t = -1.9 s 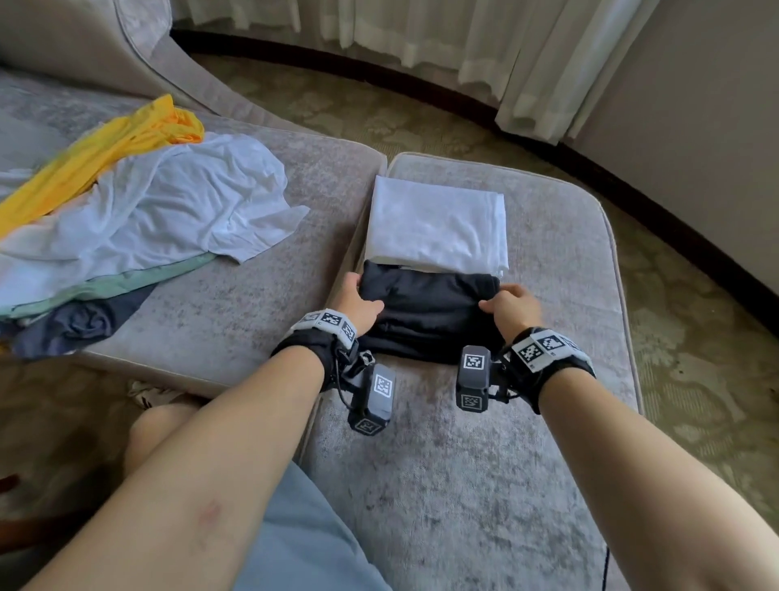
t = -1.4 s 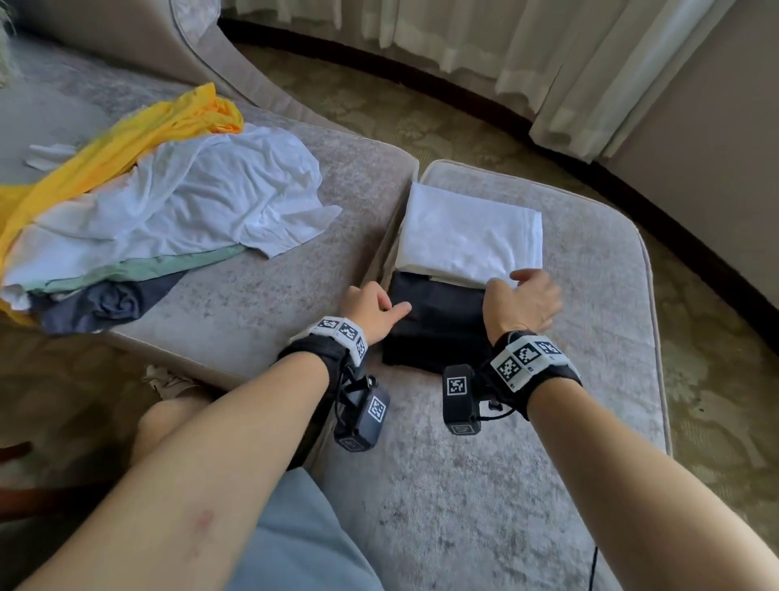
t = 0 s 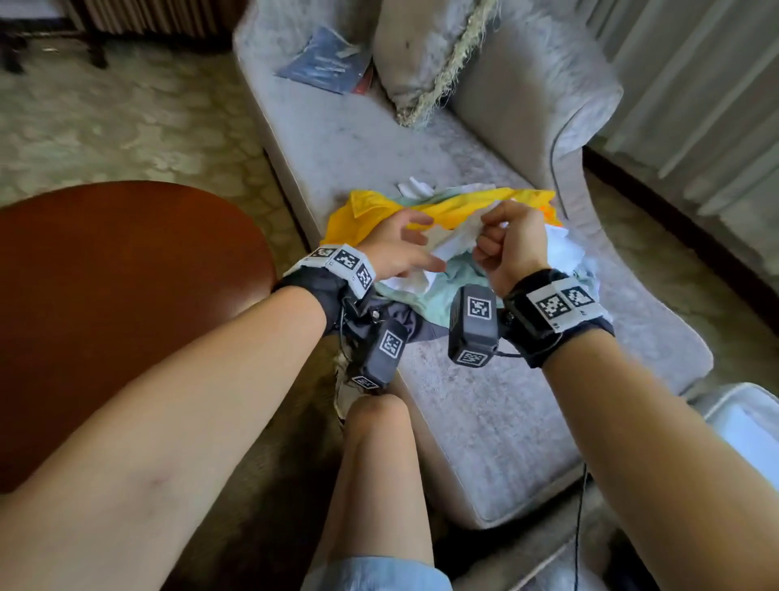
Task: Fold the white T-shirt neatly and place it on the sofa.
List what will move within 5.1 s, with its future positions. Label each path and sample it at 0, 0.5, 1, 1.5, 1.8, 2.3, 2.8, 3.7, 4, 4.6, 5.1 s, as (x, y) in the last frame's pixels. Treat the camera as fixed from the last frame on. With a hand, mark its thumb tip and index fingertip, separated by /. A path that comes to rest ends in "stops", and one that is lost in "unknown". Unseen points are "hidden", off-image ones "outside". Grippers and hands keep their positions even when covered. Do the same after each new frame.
white T-shirt with black script logo: (469, 244) (427, 238) (333, 193) (114, 288) (35, 366) outside outside (73, 354) (63, 355) (97, 356) (9, 383)
left hand: (447, 265)/(434, 223) (400, 175)/(409, 189) (214, 47)/(230, 80) (13, 46)/(73, 63) (87, 362)/(112, 338) outside outside (75, 377)/(61, 344) (57, 374)/(40, 326) (62, 373)/(38, 336) (55, 343)/outside
right hand: (485, 227)/(507, 225) (452, 215)/(460, 191) (345, 234)/(396, 216) (266, 105)/(240, 116) (173, 142)/(150, 164) (49, 208)/(75, 164) (93, 298)/(87, 268) (162, 336)/(186, 306) (154, 323)/(178, 305) (244, 376)/(246, 373) (158, 266)/(153, 283)

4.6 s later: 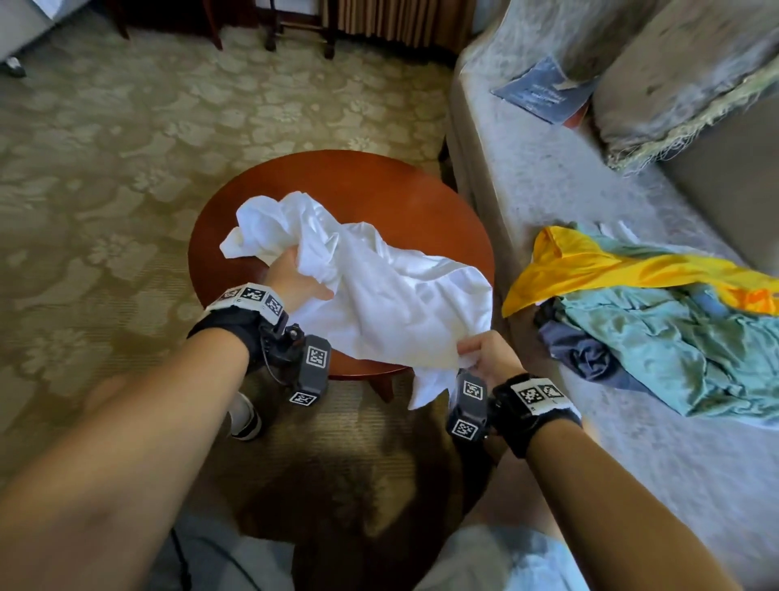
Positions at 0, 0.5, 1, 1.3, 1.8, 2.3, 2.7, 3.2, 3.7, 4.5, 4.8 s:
white T-shirt with black script logo: (375, 290) (373, 285) (392, 253) (384, 226) (390, 246) (336, 232) (322, 263) (331, 244) (368, 240) (382, 362) (341, 319)
left hand: (331, 293)/(318, 258) (371, 270)/(342, 201) (307, 214)/(320, 211) (255, 204)/(264, 217) (350, 237)/(309, 156) (332, 114)/(339, 88) (257, 175)/(192, 108) (396, 138)/(414, 77) outside/(537, 12) (321, 155)/(283, 143) (216, 133)/(208, 154)
right hand: (455, 351)/(454, 349) (477, 237)/(454, 248) (533, 180)/(525, 187) (560, 167)/(549, 166) (502, 128)/(492, 113) (384, 303)/(449, 204) (418, 216)/(413, 220) (393, 29)/(340, 49) (433, 285)/(393, 235) (490, 170)/(487, 155) (448, 226)/(454, 214)

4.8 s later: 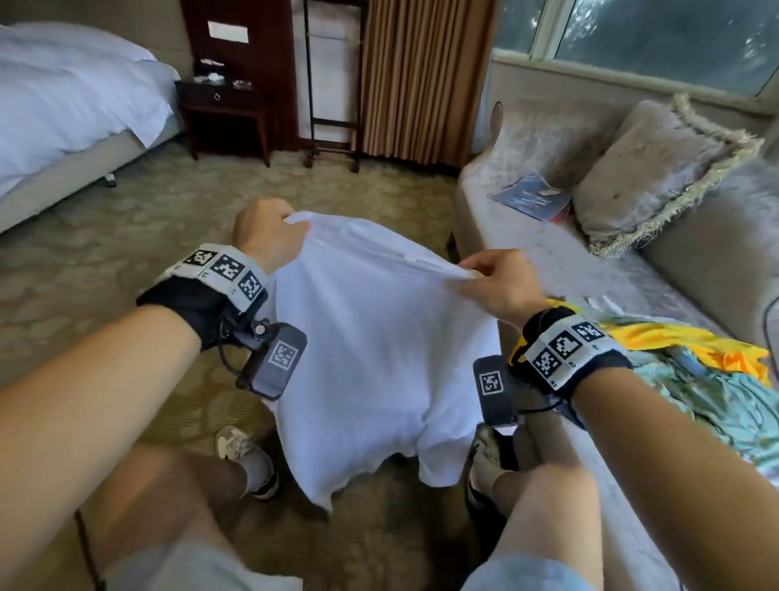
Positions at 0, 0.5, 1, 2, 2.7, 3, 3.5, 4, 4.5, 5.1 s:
white T-shirt with black script logo: (375, 347) (369, 343) (371, 335) (375, 317) (377, 345) (373, 342) (361, 332) (368, 332) (367, 322) (377, 334)
left hand: (305, 223)/(298, 235) (295, 223)/(295, 236) (292, 218)/(288, 227) (292, 163)/(274, 179) (336, 242)/(318, 234) (341, 263)/(329, 251) (295, 254)/(278, 240) (276, 265)/(275, 284) (286, 215)/(286, 222) (323, 260)/(319, 259)
right hand: (451, 283)/(455, 275) (481, 296)/(476, 294) (494, 265)/(492, 262) (521, 235)/(538, 232) (434, 264)/(436, 264) (410, 271)/(417, 257) (389, 255)/(401, 238) (318, 270)/(324, 255) (323, 264)/(326, 250) (374, 263)/(381, 266)

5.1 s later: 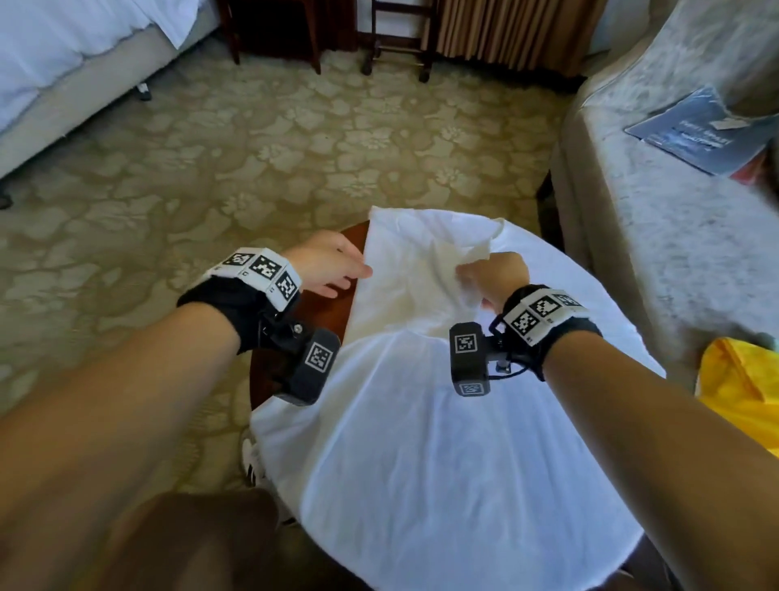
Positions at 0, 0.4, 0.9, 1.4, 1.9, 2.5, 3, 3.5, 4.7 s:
white T-shirt with black script logo: (450, 396) (453, 380) (453, 379) (453, 381) (451, 368) (462, 396) (457, 429) (439, 434) (468, 523)
left hand: (371, 269)/(365, 262) (377, 228)/(379, 204) (385, 169)/(396, 167) (391, 204)/(368, 220) (386, 189)/(379, 177) (328, 284)/(324, 279) (259, 462)/(247, 401) (272, 471)/(231, 469) outside
right hand: (454, 267)/(464, 270) (484, 255)/(477, 244) (486, 274)/(485, 271) (488, 264)/(486, 275) (484, 258)/(482, 270) (454, 309)/(490, 300) (392, 393)/(374, 369) (380, 367)/(378, 375) (428, 510)/(433, 517)

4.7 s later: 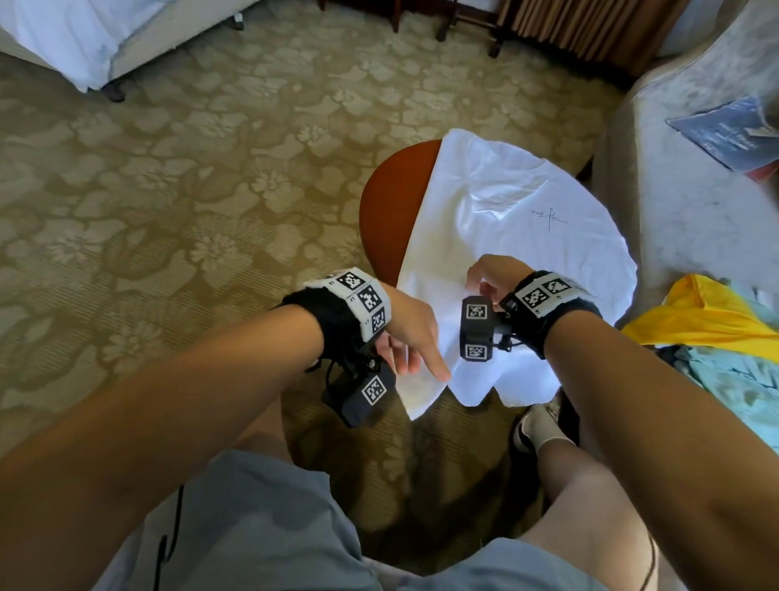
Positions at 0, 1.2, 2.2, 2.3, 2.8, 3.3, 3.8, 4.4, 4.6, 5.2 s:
white T-shirt with black script logo: (499, 262) (500, 251) (501, 263) (501, 259) (500, 257) (506, 257) (498, 270) (466, 260) (474, 262) (484, 269)
left hand: (443, 376)/(423, 366) (401, 265)/(394, 276) (393, 347)/(406, 332) (392, 349)/(402, 333) (393, 370)/(381, 370) (392, 257)/(384, 264) (497, 228)/(489, 201) (453, 221)/(448, 193) (469, 230)/(464, 198) (472, 227)/(462, 193)
right hand: (470, 281)/(475, 275) (468, 199)/(467, 208) (425, 259)/(437, 237) (427, 256)/(440, 234) (421, 263)/(440, 226) (421, 254)/(444, 218) (542, 240)/(558, 230) (501, 229)/(514, 217) (573, 242)/(602, 251) (622, 253)/(619, 275)

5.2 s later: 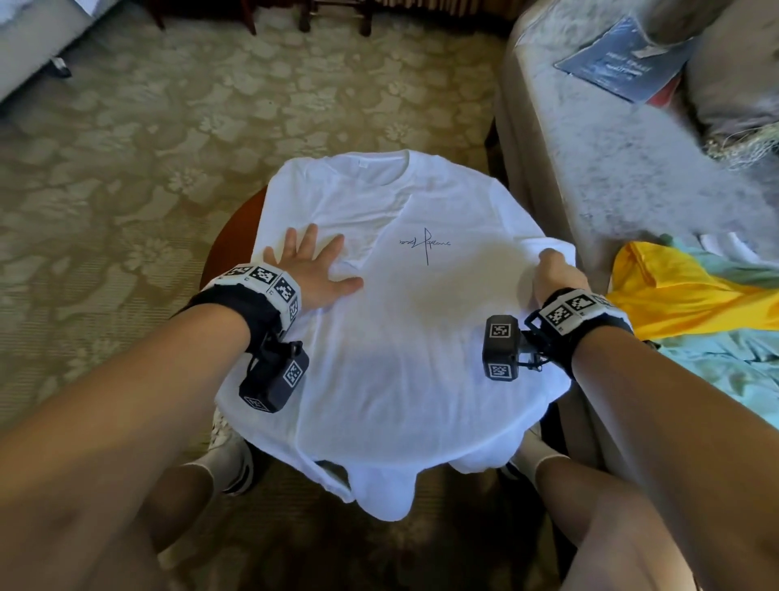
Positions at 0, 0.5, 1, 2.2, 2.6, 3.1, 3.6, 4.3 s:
white T-shirt with black script logo: (396, 323) (399, 320) (382, 317) (378, 322) (371, 325) (375, 328) stops
left hand: (361, 282)/(339, 237) (433, 197)/(403, 195) (459, 237)/(436, 220) (412, 185)/(411, 212) (395, 192)/(387, 194) (406, 217)/(390, 219) (376, 190)/(366, 182) (378, 250)/(370, 243)
right hand: (549, 257)/(554, 277) (538, 206)/(531, 216) (425, 253)/(408, 245) (446, 137)/(443, 145) (429, 176)/(424, 180) (417, 202)/(420, 182) (416, 195)/(424, 179) (463, 266)/(459, 258)

